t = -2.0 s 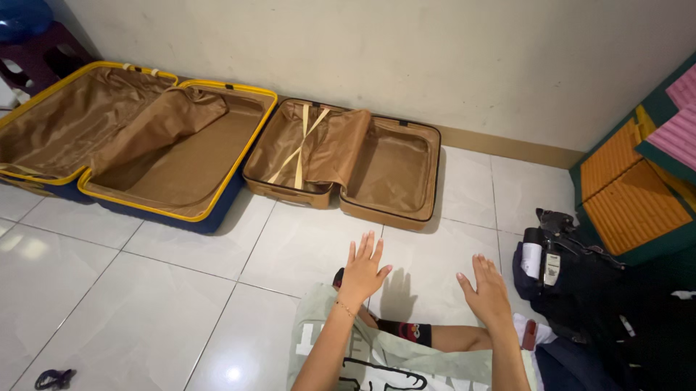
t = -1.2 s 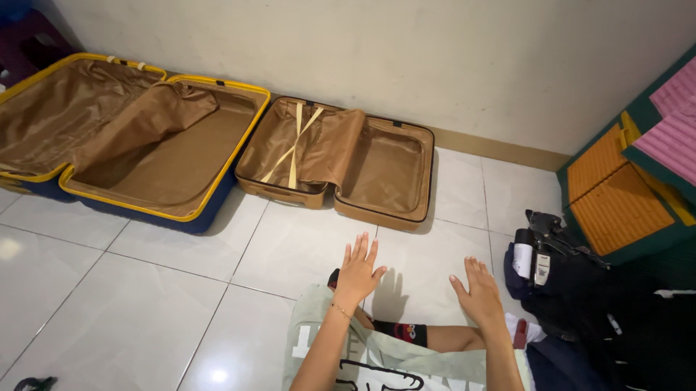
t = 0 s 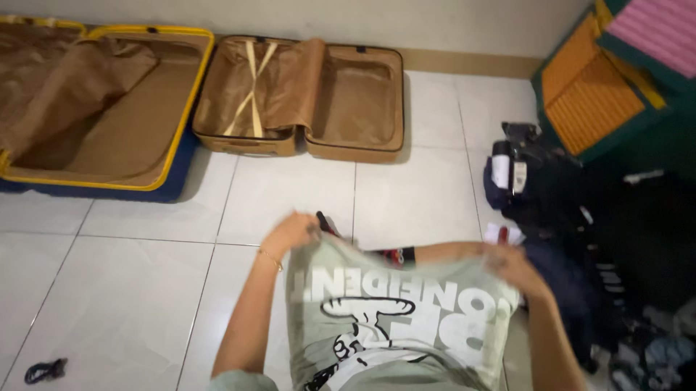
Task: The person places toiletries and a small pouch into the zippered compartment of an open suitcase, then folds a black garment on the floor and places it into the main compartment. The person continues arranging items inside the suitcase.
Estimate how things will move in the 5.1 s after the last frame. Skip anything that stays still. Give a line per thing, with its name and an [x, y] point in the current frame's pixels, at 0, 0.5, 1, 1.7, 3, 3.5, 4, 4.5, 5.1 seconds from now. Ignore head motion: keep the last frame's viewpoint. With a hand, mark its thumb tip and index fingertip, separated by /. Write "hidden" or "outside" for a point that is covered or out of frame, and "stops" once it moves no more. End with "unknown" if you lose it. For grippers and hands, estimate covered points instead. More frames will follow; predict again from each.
small tan suitcase: [300, 98] [300, 98] [300, 98] [306, 98] [351, 117] stops
left hand: [314, 238]/[315, 230] [343, 219]/[346, 215] [343, 164]/[336, 151] [315, 145]/[306, 140] [348, 166]/[350, 170] [325, 140]/[327, 142] [322, 138]/[321, 137] [324, 135]/[322, 133] [325, 141]/[325, 139]
right hand: [484, 265]/[481, 248] [501, 249]/[502, 246] [390, 173]/[394, 154] [393, 163]/[398, 162] [332, 148]/[330, 150] [332, 145]/[330, 143] [330, 139]/[329, 138] [331, 132]/[331, 131] [328, 140]/[327, 140]

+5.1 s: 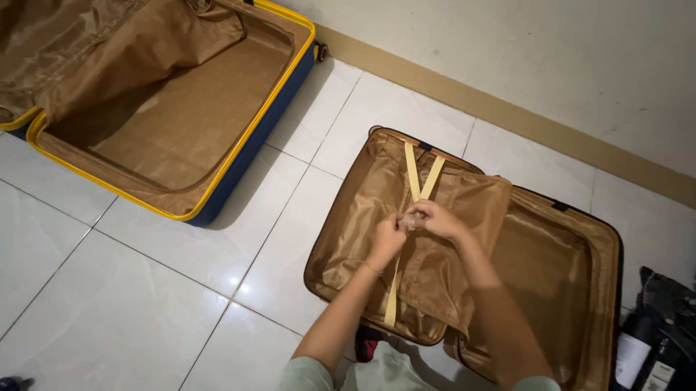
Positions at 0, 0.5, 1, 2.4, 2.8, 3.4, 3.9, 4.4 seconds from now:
dark rectangular bottle with white label: [658, 374] [658, 374] [658, 374] [658, 374] [658, 374] [658, 374] [653, 358] [667, 379]
left hand: [404, 220]/[404, 216] [405, 219]/[404, 211] [419, 223]/[423, 215] [469, 245]/[459, 229] [521, 328]/[521, 303] [440, 280]/[449, 264] [460, 288]/[460, 259] [561, 373]/[560, 340]
right hand: [408, 221]/[407, 217] [409, 216]/[408, 211] [419, 208]/[415, 203] [513, 266]/[506, 257] [538, 292]/[547, 271] [520, 305]/[528, 293] [610, 346]/[646, 341] [612, 355]/[645, 362]

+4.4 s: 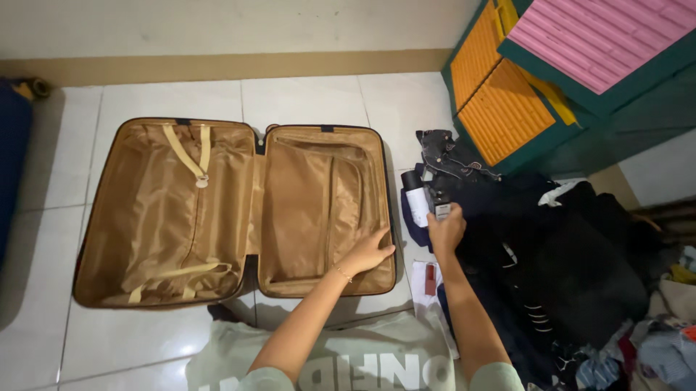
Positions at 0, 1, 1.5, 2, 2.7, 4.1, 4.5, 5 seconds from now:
dark rectangular bottle with white label: [442, 207] [377, 299] [360, 239] [371, 187] [328, 193] [297, 160] stops
white bottle with black cap: [416, 200] [416, 200] [416, 200] [416, 200] [416, 200] [416, 200] [407, 201] [429, 210]
left hand: [395, 250]/[389, 226] [366, 275]/[372, 254] [347, 213]/[350, 198] [335, 221]/[332, 204] [331, 211]/[331, 188] [318, 198]/[316, 183] [345, 211]/[345, 207] [330, 233]/[328, 220]
right hand: [430, 214]/[449, 205] [402, 242]/[433, 219] [367, 245]/[367, 233] [375, 188]/[378, 201] [344, 197]/[342, 192] [337, 167]/[345, 159] [402, 203]/[422, 194] [427, 208]/[441, 195]

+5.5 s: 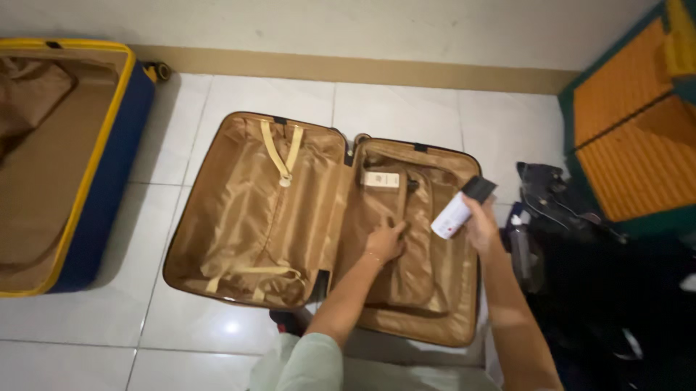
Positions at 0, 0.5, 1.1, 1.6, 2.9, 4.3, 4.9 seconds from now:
white bottle with black cap: [460, 210] [425, 188] [383, 188] [379, 186] [382, 181] stops
clear bottle with white nozzle: [521, 248] [521, 248] [521, 248] [521, 248] [503, 227] [381, 204] [375, 202]
left hand: [403, 246]/[405, 226] [396, 214]/[394, 203] [392, 210]/[387, 182] [392, 221]/[391, 189] [453, 232]/[449, 219] [389, 216]/[395, 201] [410, 204]/[422, 178]
right hand: [467, 199]/[473, 188] [425, 178]/[453, 172] [412, 183]/[409, 183] [404, 188]/[405, 193] [494, 229]/[510, 214] [398, 218]/[404, 201] [404, 217]/[410, 199]

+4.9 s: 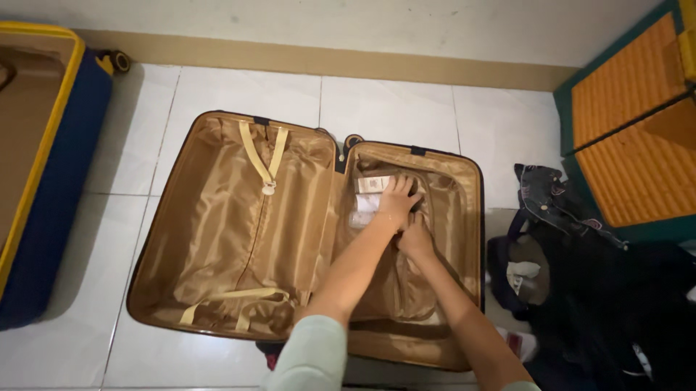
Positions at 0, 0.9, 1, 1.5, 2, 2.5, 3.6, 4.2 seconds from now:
white bottle with black cap: [375, 202] [375, 202] [375, 202] [375, 202] [375, 202] [375, 218] [356, 272] [356, 272]
clear bottle with white nozzle: [368, 219] [369, 219] [368, 220] [388, 224] [380, 225] hidden [375, 287] [375, 287]
left hand: [407, 221]/[419, 192] [390, 228]/[411, 196] [395, 230]/[412, 194] [399, 222]/[389, 191] [399, 251]/[388, 239] [411, 239]/[405, 239] [380, 215]/[377, 205] [382, 191]/[379, 189]
right hand: [400, 235]/[406, 214] [411, 234]/[410, 230] [409, 226]/[414, 217] [428, 221]/[432, 209] [408, 208]/[398, 220] [386, 197]/[385, 196] [407, 179]/[404, 182] [404, 179]/[403, 176]

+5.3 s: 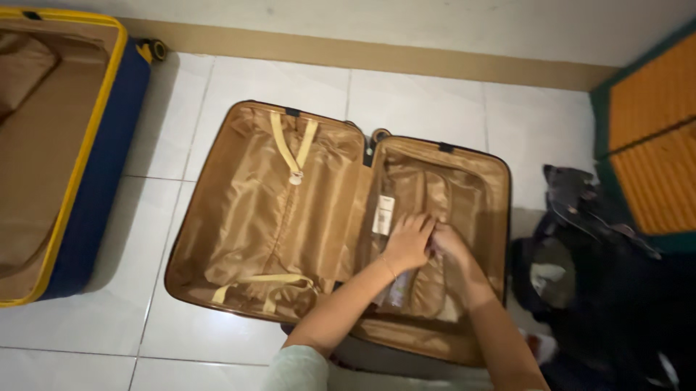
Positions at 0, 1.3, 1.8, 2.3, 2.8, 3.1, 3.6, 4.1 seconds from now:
small dark bottle with white label: hidden [529, 267] [483, 255] [408, 216] [396, 217] stops
navy blue pouch: [545, 276] [545, 276] [545, 276] [545, 276] [545, 276] [533, 280] [535, 305] [526, 378]
left hand: [428, 251]/[431, 221] [467, 281]/[462, 263] [413, 246]/[410, 234] [413, 243]/[415, 231] [417, 246]/[417, 229] [423, 255]/[423, 236] [479, 331]/[475, 304] [508, 364]/[505, 330]
right hand: [425, 227]/[417, 226] [520, 266]/[529, 265] [485, 258]/[482, 255] [406, 221]/[405, 221] [414, 218]/[405, 216] [511, 250]/[522, 247] [528, 314]/[541, 308] outside/[541, 374]

